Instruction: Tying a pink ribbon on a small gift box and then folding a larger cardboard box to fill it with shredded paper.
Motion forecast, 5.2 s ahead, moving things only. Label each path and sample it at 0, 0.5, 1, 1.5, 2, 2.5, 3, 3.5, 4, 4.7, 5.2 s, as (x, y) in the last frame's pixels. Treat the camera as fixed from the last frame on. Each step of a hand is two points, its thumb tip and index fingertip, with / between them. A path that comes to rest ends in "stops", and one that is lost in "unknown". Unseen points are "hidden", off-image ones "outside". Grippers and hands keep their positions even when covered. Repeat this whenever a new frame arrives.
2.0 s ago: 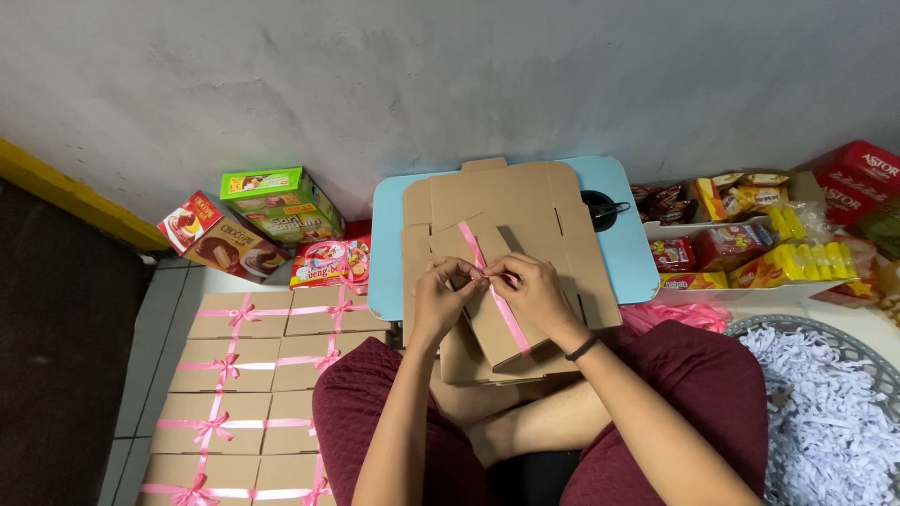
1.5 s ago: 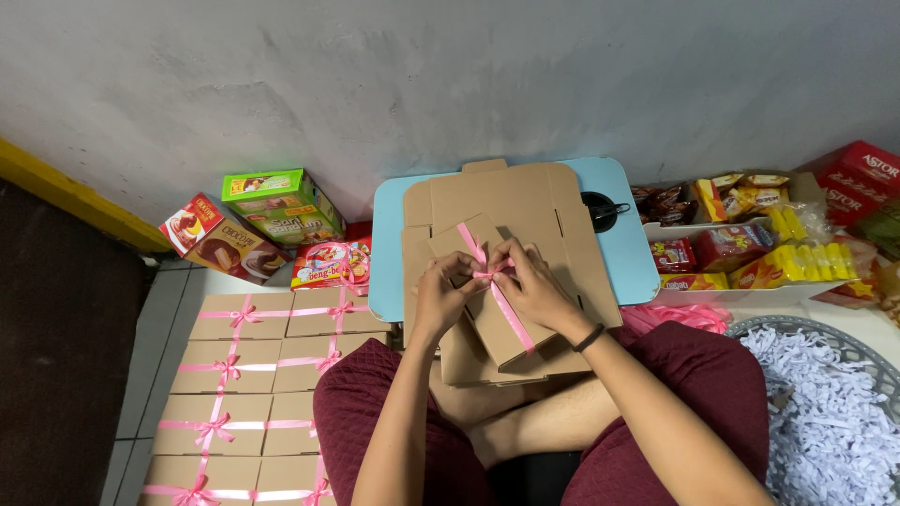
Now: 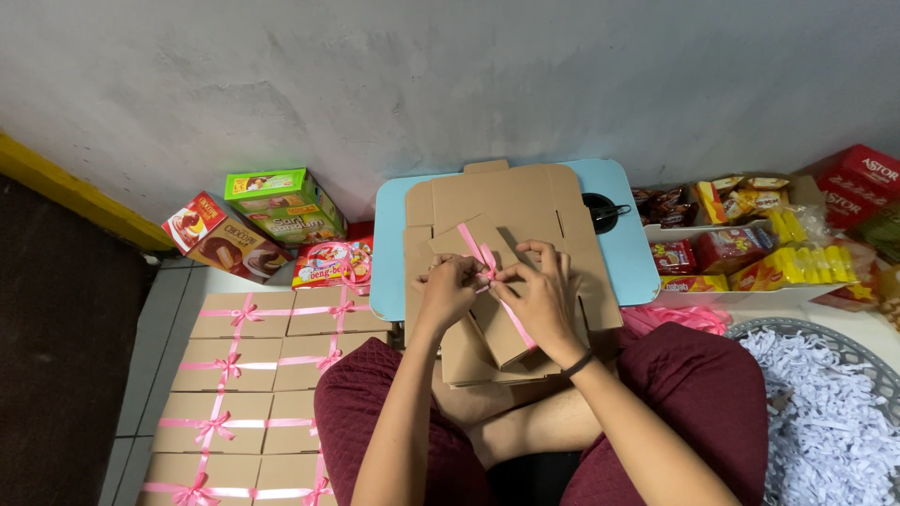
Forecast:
pink ribbon: (489, 277) (490, 280) (492, 280) (492, 280) (494, 280) (499, 292) (488, 296) (493, 295) (489, 291) (487, 296) (488, 299)
left hand: (486, 283)/(484, 279) (483, 286)/(480, 280) (480, 274)/(480, 271) (478, 270)/(480, 268) (448, 245)/(429, 220) (454, 294)/(424, 276) (487, 306)/(467, 310) (486, 303)/(482, 305) (477, 304)/(482, 286) (501, 312)/(501, 310) (479, 308)/(470, 308)
right hand: (493, 283)/(503, 282) (496, 285)/(507, 284) (498, 295)/(510, 294) (499, 299)/(511, 297) (552, 265)/(568, 248) (543, 323)/(586, 268) (488, 310)/(489, 294) (499, 299)/(503, 291) (495, 292)/(496, 291) (493, 297)/(493, 294) (493, 306)/(493, 296)

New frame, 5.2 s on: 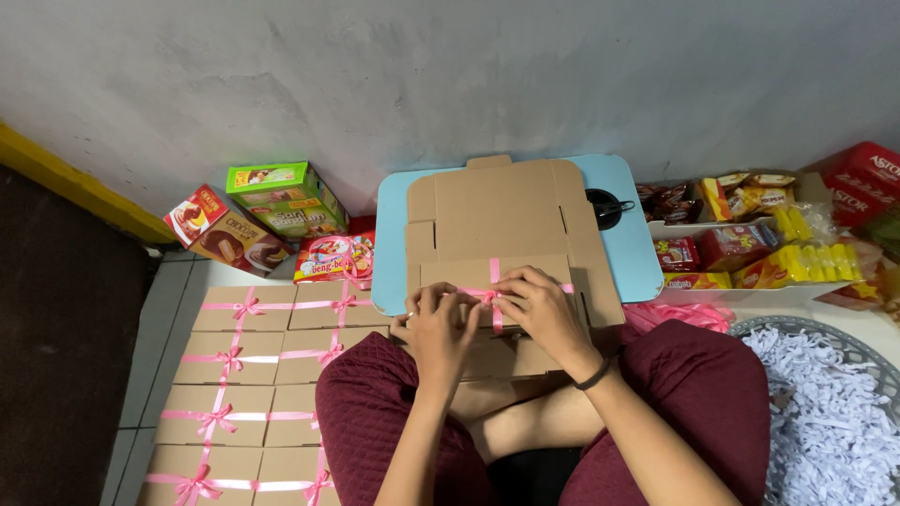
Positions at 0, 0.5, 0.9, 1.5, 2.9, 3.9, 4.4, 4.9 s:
left hand: (482, 305)/(472, 304) (475, 296)/(474, 295) (483, 304)/(470, 310) (484, 304)/(476, 308) (486, 294)/(479, 290) (485, 285)/(474, 281) (483, 288)/(470, 283) (477, 290)/(473, 302)

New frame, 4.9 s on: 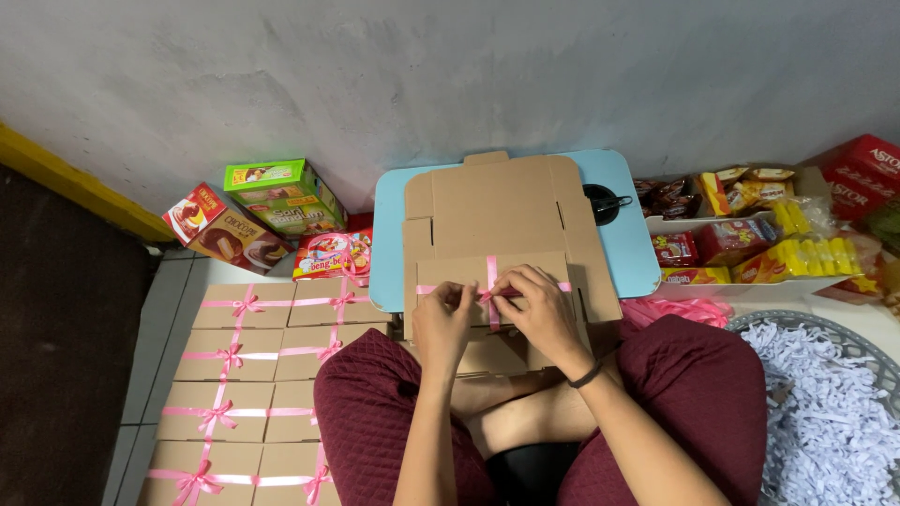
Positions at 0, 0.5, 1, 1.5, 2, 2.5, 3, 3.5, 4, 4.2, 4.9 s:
left hand: (472, 287)/(469, 299) (475, 293)/(481, 300) (460, 301)/(469, 280) (476, 280)/(472, 292) (472, 294)/(472, 293) (474, 282)/(473, 281) (474, 292)/(472, 287) (481, 290)/(476, 287) (485, 285)/(482, 286) (480, 295)/(479, 287) (479, 290)/(477, 295)

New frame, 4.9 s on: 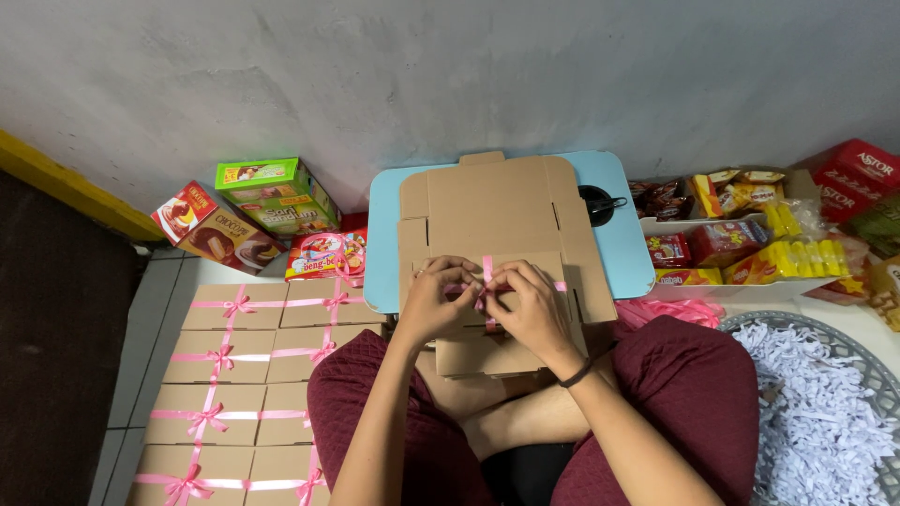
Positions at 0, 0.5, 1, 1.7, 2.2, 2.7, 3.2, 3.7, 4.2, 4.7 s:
left hand: (477, 289)/(475, 294) (474, 288)/(474, 293) (482, 293)/(473, 294) (469, 284)/(467, 284) (457, 284)/(457, 280) (475, 298)/(462, 292) (470, 300)/(464, 304) (469, 284)/(476, 296) stops
right hand: (487, 297)/(494, 291) (489, 294)/(493, 292) (492, 296)/(496, 292) (480, 310)/(485, 302) (488, 309)/(497, 307) stops

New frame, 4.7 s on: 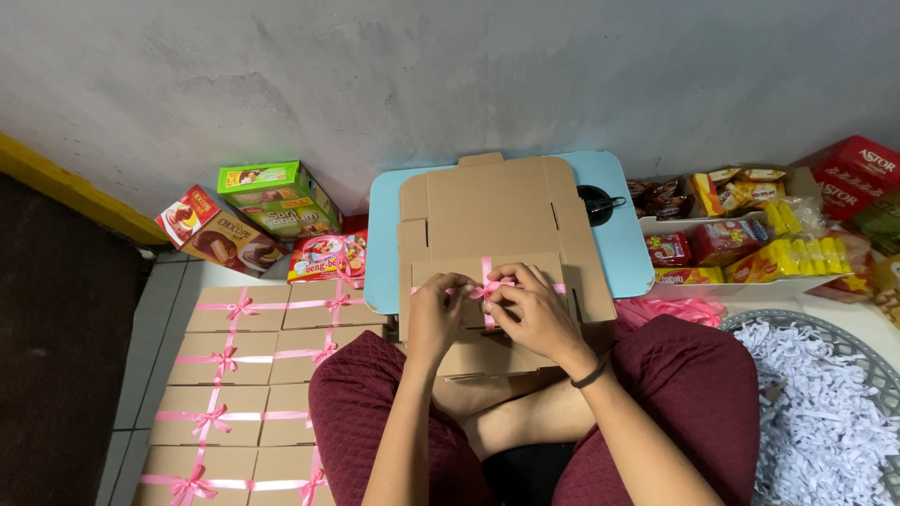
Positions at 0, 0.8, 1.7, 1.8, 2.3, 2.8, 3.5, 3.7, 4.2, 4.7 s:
left hand: (464, 286)/(469, 293) (466, 300)/(469, 299) (472, 286)/(475, 294) (472, 285)/(475, 294) (469, 291)/(465, 266) (470, 290)/(472, 289) (473, 283)/(469, 285) (471, 285)/(467, 282) (474, 302)/(483, 289) (474, 339)/(491, 304)
right hand: (488, 308)/(495, 310) (489, 308)/(495, 310) (484, 302)/(490, 294) (484, 302)/(490, 294) (490, 299)/(487, 283) (490, 299)/(490, 280) (478, 303)/(482, 299) (479, 307)/(487, 304) (495, 324)/(500, 321) (497, 312)/(501, 306)

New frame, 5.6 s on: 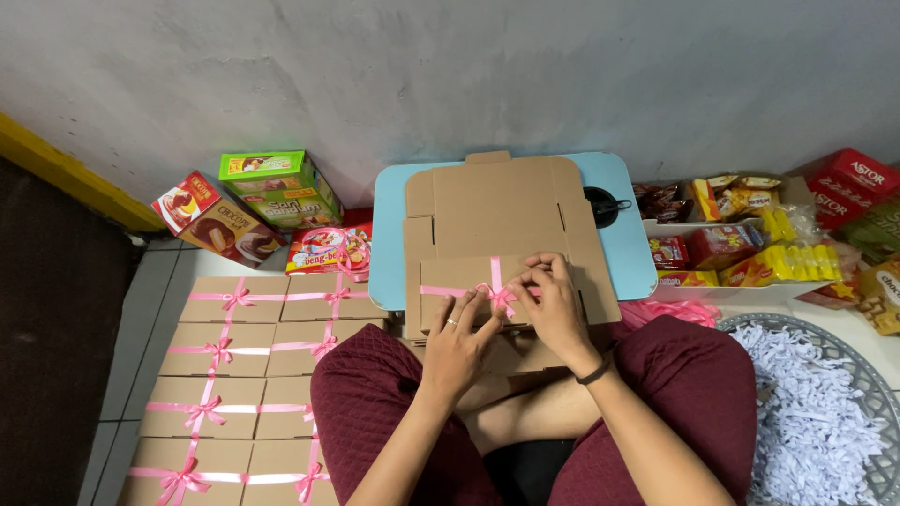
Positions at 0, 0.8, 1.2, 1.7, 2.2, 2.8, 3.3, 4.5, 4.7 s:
left hand: (492, 333)/(503, 310) (495, 333)/(510, 298) (501, 337)/(511, 301) (496, 315)/(500, 282) (505, 286)/(503, 279) (504, 287)/(503, 270) (505, 285)/(502, 273) (505, 289)/(505, 285) (505, 289)/(504, 285)
right hand: (509, 287)/(517, 288) (517, 272)/(525, 277) (519, 261)/(518, 261) (509, 278)/(516, 279) (517, 274)/(517, 273) (509, 286)/(514, 281) (513, 280)/(519, 280) (508, 304)/(520, 302) (509, 305)/(521, 303)

